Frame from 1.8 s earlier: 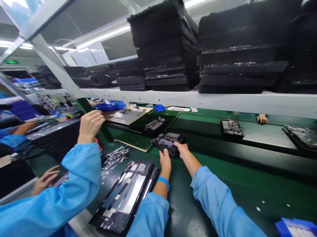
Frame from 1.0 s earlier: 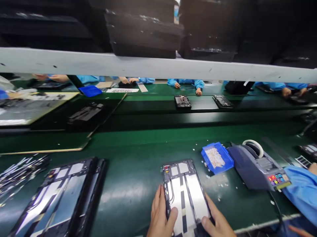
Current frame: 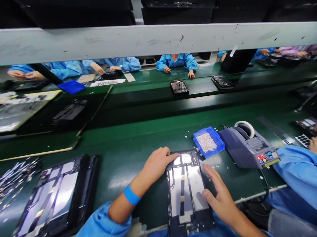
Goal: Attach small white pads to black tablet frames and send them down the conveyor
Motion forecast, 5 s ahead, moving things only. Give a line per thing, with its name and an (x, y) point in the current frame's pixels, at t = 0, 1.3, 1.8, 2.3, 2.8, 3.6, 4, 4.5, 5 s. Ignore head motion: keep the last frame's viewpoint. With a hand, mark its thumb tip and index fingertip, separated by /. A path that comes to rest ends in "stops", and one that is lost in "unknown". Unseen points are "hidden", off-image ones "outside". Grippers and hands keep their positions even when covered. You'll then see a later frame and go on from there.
left hand: (167, 159)/(176, 157) (169, 163)/(171, 163) (168, 164)/(167, 166) (167, 166)/(168, 167) (169, 168)/(170, 171) (168, 166)/(169, 167) (169, 165)/(169, 167) (166, 165)/(166, 167) (165, 165)/(165, 165)
right hand: (203, 189)/(203, 168) (173, 163)/(171, 163) (174, 163)/(172, 165) (172, 164)/(171, 166) (173, 164)/(172, 167) (174, 163)/(174, 167) (188, 155)/(187, 158) (178, 164)/(175, 166) (175, 163)/(172, 165)

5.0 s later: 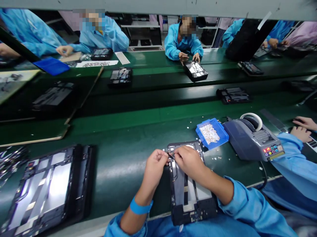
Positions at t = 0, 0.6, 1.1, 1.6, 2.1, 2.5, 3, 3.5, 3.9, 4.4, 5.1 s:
left hand: (167, 156)/(167, 157) (168, 156)/(169, 157) (169, 159)/(170, 160) (169, 157)/(168, 158) (170, 155)/(170, 156) (170, 156)/(172, 156) (159, 156)/(163, 153) (165, 156)/(169, 152) (171, 153)/(173, 156) (163, 155)/(166, 153) (168, 173)/(172, 170)
right hand: (177, 154)/(175, 156) (176, 154)/(174, 155) (178, 156)/(175, 158) (183, 151)/(178, 152) (193, 145)/(187, 146) (175, 152)/(174, 156) (180, 150)/(178, 152) (177, 148)/(177, 152) (177, 149)/(176, 152) (176, 148)/(176, 152) (181, 174)/(179, 174)

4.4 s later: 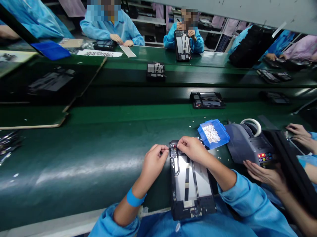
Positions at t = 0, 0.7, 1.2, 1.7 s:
left hand: (166, 151)/(168, 149) (170, 168)/(174, 165) (171, 172)/(171, 161) (173, 177)/(169, 160)
right hand: (179, 145)/(179, 149) (183, 170)/(181, 170) (184, 168)/(181, 170) (204, 170)/(202, 160)

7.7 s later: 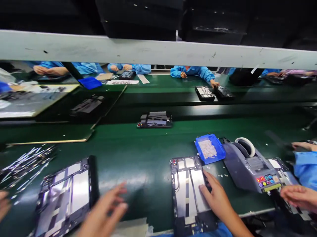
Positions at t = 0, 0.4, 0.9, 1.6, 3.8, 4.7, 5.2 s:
black tablet frame: (191, 194) (187, 195) (188, 195) (189, 196) (185, 190) stops
right hand: (203, 185)/(201, 171) (202, 188)/(199, 173) (208, 174)/(203, 166) (178, 166)/(175, 168) (192, 166)/(188, 163) (174, 165)/(168, 162) (174, 165)/(172, 167)

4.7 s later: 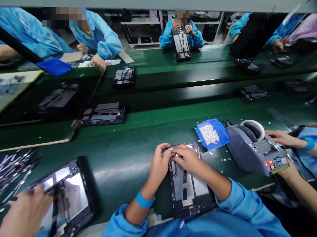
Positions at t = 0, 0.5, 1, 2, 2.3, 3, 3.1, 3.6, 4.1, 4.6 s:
left hand: (169, 149)/(168, 145) (173, 161)/(172, 156) (169, 156)/(168, 155) (169, 155)/(165, 150) (169, 155)/(165, 151) (172, 158)/(168, 152) (172, 157)/(167, 151) (166, 155)/(164, 150) (164, 159)/(169, 153) (166, 157)/(173, 151)
right hand: (175, 157)/(168, 155) (175, 156)/(174, 158) (174, 156)/(170, 156) (208, 139)/(206, 140) (174, 155)/(173, 158) (178, 154)/(176, 156) (186, 148)/(185, 150) (174, 149)/(174, 151) (175, 147)/(177, 152) (175, 146)/(177, 151)

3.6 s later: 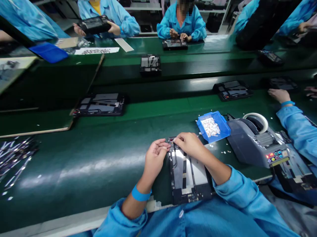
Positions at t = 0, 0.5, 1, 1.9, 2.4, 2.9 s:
left hand: (166, 146)/(164, 141) (164, 150)/(169, 145) (166, 148)/(172, 142) (164, 146)/(171, 141) (162, 144)/(170, 139) (170, 146)/(174, 141)
right hand: (174, 140)/(174, 143) (175, 139)/(176, 144) (174, 138)/(177, 142) (183, 143)/(175, 141) (250, 162)/(243, 160) (274, 159)/(270, 163)

